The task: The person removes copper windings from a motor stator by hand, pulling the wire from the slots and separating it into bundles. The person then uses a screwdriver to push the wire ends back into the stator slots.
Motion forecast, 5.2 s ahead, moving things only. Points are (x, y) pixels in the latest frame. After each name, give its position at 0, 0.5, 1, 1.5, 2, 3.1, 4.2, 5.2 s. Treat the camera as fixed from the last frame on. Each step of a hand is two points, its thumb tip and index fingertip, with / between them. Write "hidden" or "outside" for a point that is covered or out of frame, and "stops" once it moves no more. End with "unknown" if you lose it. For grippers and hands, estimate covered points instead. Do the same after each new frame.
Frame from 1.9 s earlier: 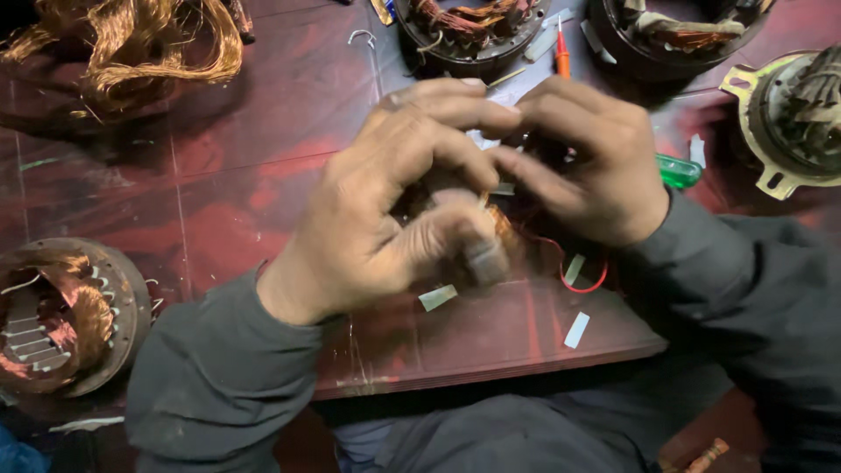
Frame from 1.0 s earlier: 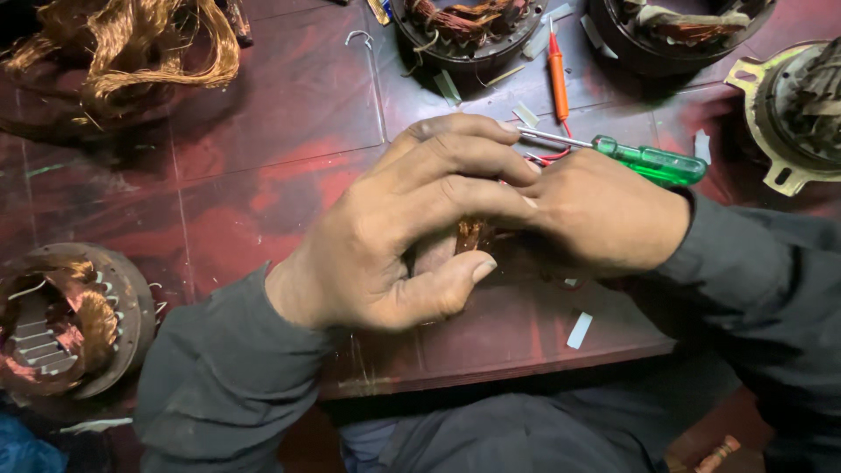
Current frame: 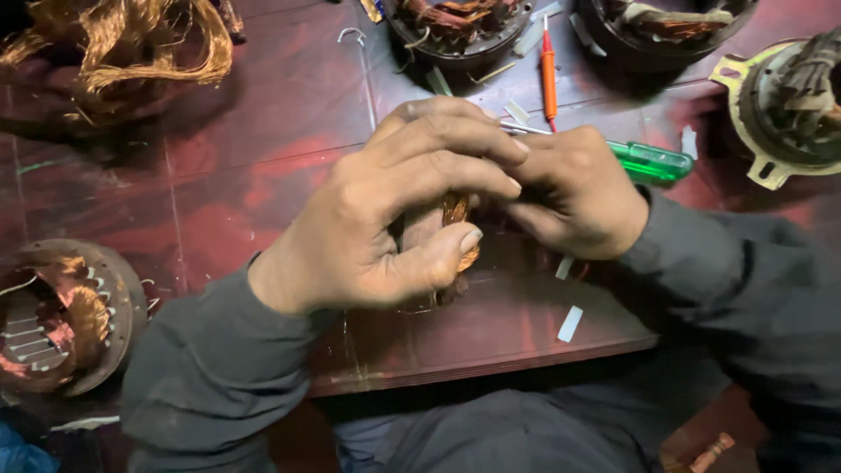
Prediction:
motor stator with copper windings: (436, 226) (428, 220) (422, 218) (423, 218) (424, 219) (447, 216) (415, 281) hidden
left hand: (462, 238)/(495, 182) (443, 234)/(483, 180) (446, 221)/(476, 173) (448, 222)/(478, 173) (448, 222)/(482, 173) (460, 209)/(467, 193) (478, 316)/(438, 278) (483, 294)/(469, 273)
right hand: (502, 208)/(484, 189) (525, 260)/(475, 244) (534, 274)/(479, 241) (532, 247)/(485, 213) (525, 233)/(498, 210) (488, 205)/(480, 169) (523, 308)/(473, 278) (458, 262)/(456, 208)

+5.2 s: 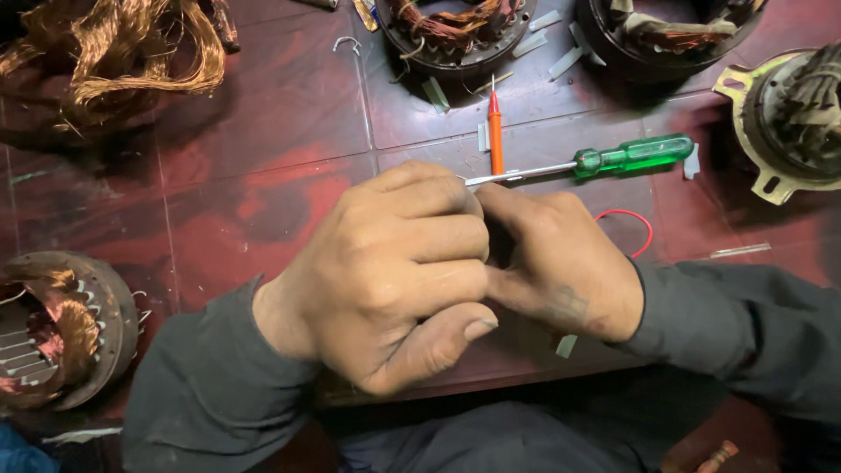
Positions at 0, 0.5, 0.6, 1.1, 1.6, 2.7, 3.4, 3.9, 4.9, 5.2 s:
motor stator with copper windings: hidden hidden (445, 309) hidden hidden (448, 229) (472, 224) (471, 222) (453, 194) (460, 184)
loop of copper wire: hidden hidden hidden hidden hidden (473, 273) (465, 271) (445, 289) (391, 303) (399, 304)
left hand: (485, 326)/(470, 300) (485, 315)/(457, 298) (483, 312)/(465, 293) (513, 307)/(485, 291) (515, 316)/(488, 297) (431, 215)/(360, 144) (497, 290)/(470, 280) (489, 317)/(450, 305) (356, 367)/(363, 343) (434, 376)/(383, 328)
right hand: (459, 275)/(458, 217) (457, 282)/(465, 222) (460, 286)/(468, 225) (477, 289)/(472, 254) (468, 298)/(461, 260) (516, 283)/(504, 214) (560, 261)/(526, 192) (550, 266)/(528, 187) (531, 246)/(523, 174) (535, 239)/(525, 166)

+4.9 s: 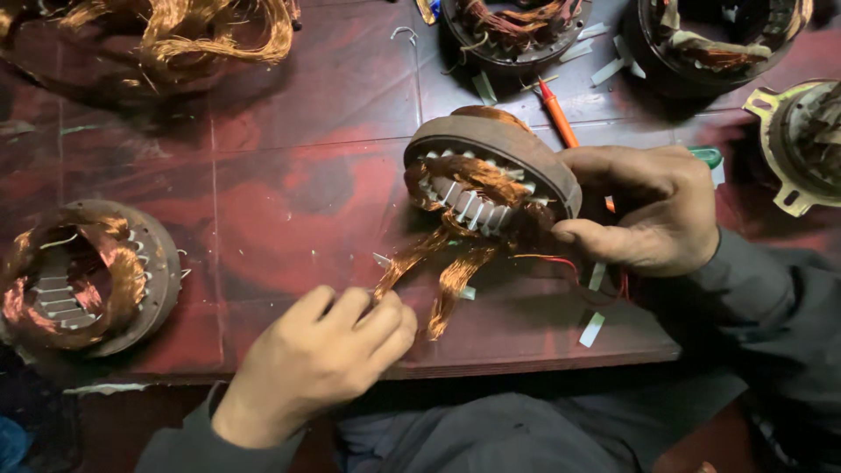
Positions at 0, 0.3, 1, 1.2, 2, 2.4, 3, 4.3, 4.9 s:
motor stator with copper windings: (491, 177) (500, 167) (505, 161) (508, 155) (445, 224) (496, 200) (463, 200) (443, 206) (441, 212)
loop of copper wire: (423, 273) (436, 270) (414, 260) (423, 253) (413, 192) (408, 161) (417, 107) (381, 153) (382, 150)
orange circuit tester with red lead: hidden hidden hidden hidden (589, 202) (589, 202) (609, 184) (638, 191) (638, 191)
left hand: (384, 331)/(394, 308) (463, 340)/(420, 290) (403, 325)/(428, 284) (407, 308)/(427, 262) (407, 284)/(437, 242) (486, 254)/(455, 187) (431, 259)/(417, 167) (395, 266)/(404, 201) (361, 204)/(384, 192)
right hand: (562, 231)/(559, 165) (567, 223)/(562, 157) (564, 231)/(563, 164) (562, 228)/(563, 162) (482, 329)/(505, 260) (477, 310)/(503, 253) (607, 224)/(602, 176) (502, 275)/(509, 238) (481, 267)/(485, 243)

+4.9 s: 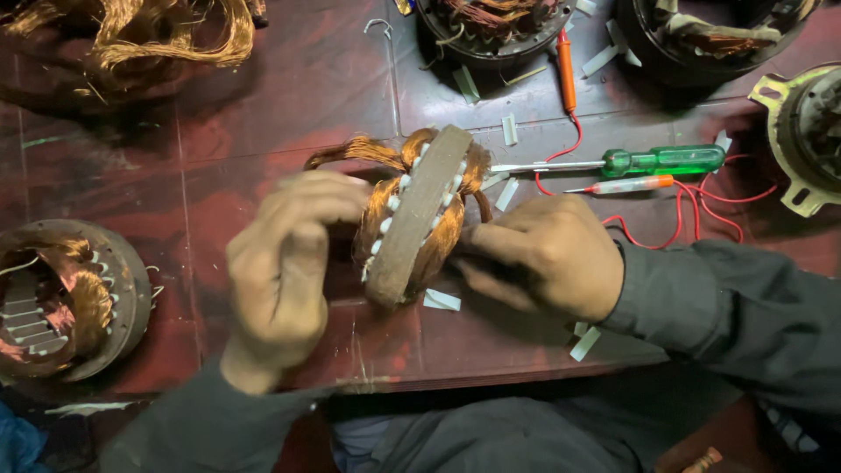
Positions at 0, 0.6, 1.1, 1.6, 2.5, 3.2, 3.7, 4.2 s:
motor stator with copper windings: (423, 217) (423, 215) (433, 203) (431, 200) (438, 184) (435, 191) (433, 191) (426, 187)
loop of copper wire: (352, 158) (344, 165) (349, 157) (348, 139) (335, 172) (352, 194) hidden hidden
left hand: (326, 225)/(355, 206) (346, 204)/(398, 193) (434, 229)/(413, 178) (445, 243)/(404, 188) (361, 237)/(379, 203) (330, 150)/(357, 118) (445, 174)/(473, 75) (448, 176)/(455, 77)
right hand: (468, 273)/(471, 248) (458, 269)/(472, 248) (452, 264)/(468, 247) (461, 260)/(471, 239) (473, 252)/(472, 211) (478, 232)/(477, 198) (474, 188)/(498, 131) (464, 197)/(476, 158)

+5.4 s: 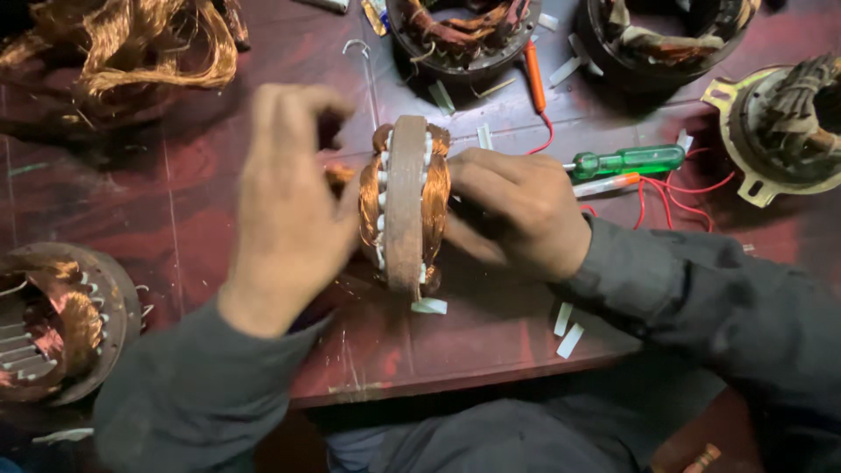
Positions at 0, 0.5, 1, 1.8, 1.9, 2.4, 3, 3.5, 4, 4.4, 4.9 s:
motor stator with copper windings: (407, 204) (408, 220) (445, 182) (487, 146) (485, 152) (471, 167) (469, 162) (471, 170) (458, 204) stops
loop of copper wire: (342, 177) (320, 201) (348, 219) (324, 255) (328, 251) (322, 256) (310, 217) (310, 231) (301, 260) (315, 296) (299, 288)
left hand: (362, 161)/(332, 100) (358, 294)/(354, 227) (310, 245)/(325, 224) (226, 337)/(260, 302) (239, 324)/(268, 292) (275, 309)/(295, 236) (356, 243)/(375, 205) (352, 301)/(388, 259) (319, 354)/(327, 307) (302, 394)/(256, 395) (268, 358)/(236, 359)
right hand: (440, 214)/(438, 179) (447, 317)/(426, 234) (495, 262)/(471, 216) (564, 179)/(521, 164) (561, 192)/(520, 167) (521, 240)/(499, 180) (512, 238)/(486, 149) (504, 229)/(479, 129) (482, 274)/(482, 164) (478, 273)/(478, 191) (483, 273)/(482, 196)

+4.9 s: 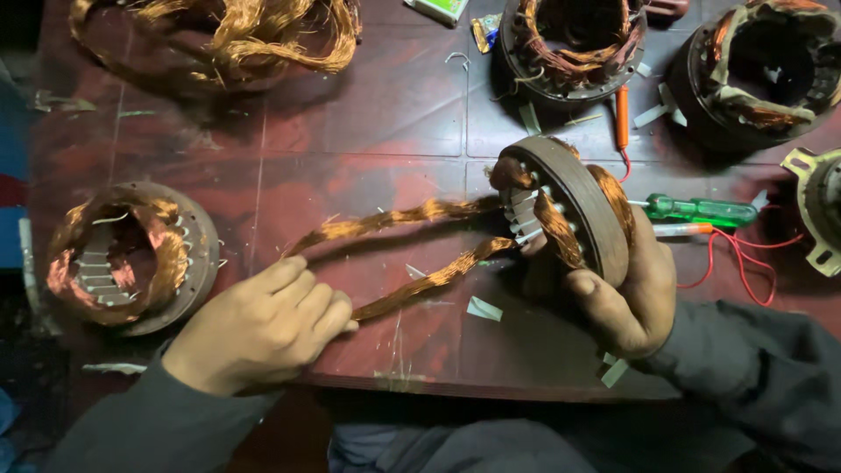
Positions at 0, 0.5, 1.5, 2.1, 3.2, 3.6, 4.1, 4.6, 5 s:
motor stator with copper windings: (559, 213) (554, 217) (539, 231) (508, 224) (510, 211) (518, 220) (515, 219) (508, 212) (495, 202)
loop of copper wire: (388, 260) (428, 146) (424, 147) (411, 153) (404, 168) (403, 169) (406, 173) (409, 178) (401, 180)
white insulation strip: hidden hidden hidden hidden (525, 255) (527, 260) (528, 264) (591, 226) (576, 199)
left hand: (350, 319)/(321, 314) (560, 315)/(504, 205) (559, 311)/(484, 245) (536, 297)/(470, 240) (532, 262)/(475, 234) (544, 272)/(477, 245) (544, 271)/(474, 237) (535, 264)/(481, 232) (510, 231)/(461, 213)
right hand: (580, 278)/(584, 206) (542, 329)/(556, 221) (618, 239)/(633, 223) (563, 283)/(537, 244) (541, 281)/(548, 249) (532, 280)/(540, 251) (550, 284)/(558, 258) (600, 238)/(600, 216) (595, 218)/(603, 191)

